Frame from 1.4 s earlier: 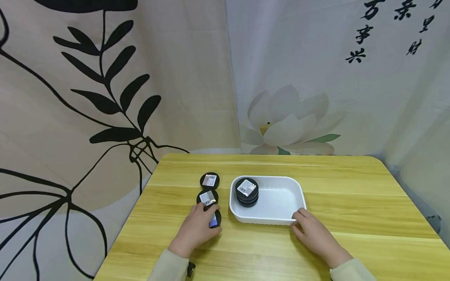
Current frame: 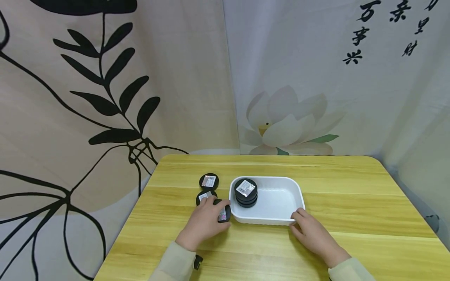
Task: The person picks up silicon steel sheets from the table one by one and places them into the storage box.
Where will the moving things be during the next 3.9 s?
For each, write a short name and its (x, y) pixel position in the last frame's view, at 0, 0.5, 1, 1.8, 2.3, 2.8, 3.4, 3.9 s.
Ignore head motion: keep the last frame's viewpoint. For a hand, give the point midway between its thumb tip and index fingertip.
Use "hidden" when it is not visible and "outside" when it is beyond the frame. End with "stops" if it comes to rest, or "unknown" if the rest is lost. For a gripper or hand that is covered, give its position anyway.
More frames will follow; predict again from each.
black round steel sheet with label: (221, 212) (227, 207) (231, 206) (239, 203) (244, 201) (250, 194) (258, 190) (261, 188)
left hand: (226, 212) (232, 209) (236, 208) (244, 206) (249, 205) (256, 199) (263, 194) (266, 192)

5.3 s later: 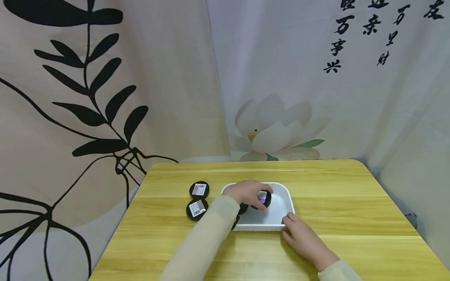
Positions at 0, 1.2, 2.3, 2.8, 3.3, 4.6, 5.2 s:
left hand: (266, 201) (265, 204) (264, 208) (264, 208) (265, 210) (264, 212) (263, 199)

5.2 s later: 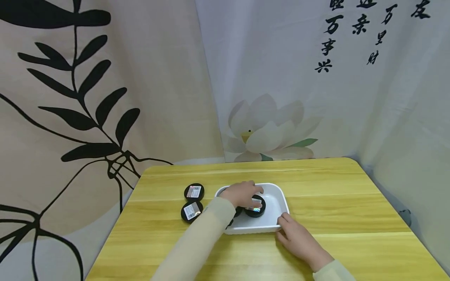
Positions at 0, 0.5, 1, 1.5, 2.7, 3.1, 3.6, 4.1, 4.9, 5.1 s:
left hand: (258, 199) (258, 201) (250, 207) (236, 202) (199, 209) stops

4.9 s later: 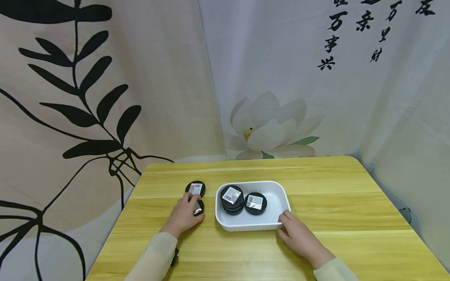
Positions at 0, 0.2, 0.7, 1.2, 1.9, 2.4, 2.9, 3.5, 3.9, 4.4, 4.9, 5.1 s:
black round steel sheet with label: (194, 208) (194, 208) (195, 208) (195, 208) (198, 210) (204, 212) (205, 211) (206, 207) (208, 205) (218, 202) (228, 199) (233, 197)
left hand: (199, 206) (199, 207) (200, 206) (200, 207) (203, 210) (209, 211) (210, 210) (209, 205) (211, 203) (221, 201) (232, 198) (236, 197)

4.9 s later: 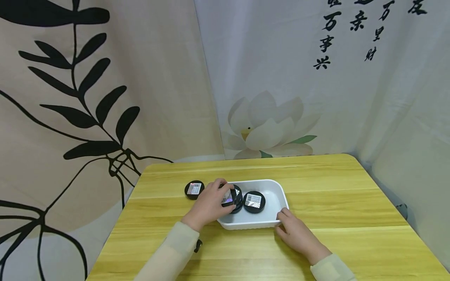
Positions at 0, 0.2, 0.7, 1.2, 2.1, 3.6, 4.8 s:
black round steel sheet with label: (226, 197) (231, 196) (238, 193) (241, 193) (253, 190) (257, 199) (255, 200)
left hand: (230, 197) (235, 195) (241, 194) (245, 195) (255, 195) (256, 205) (255, 207)

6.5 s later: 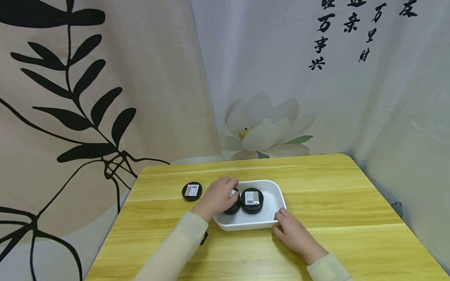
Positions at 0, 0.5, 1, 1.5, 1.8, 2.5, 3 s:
left hand: (233, 190) (223, 188) (212, 189) (204, 191) (200, 191) (196, 193) (197, 192)

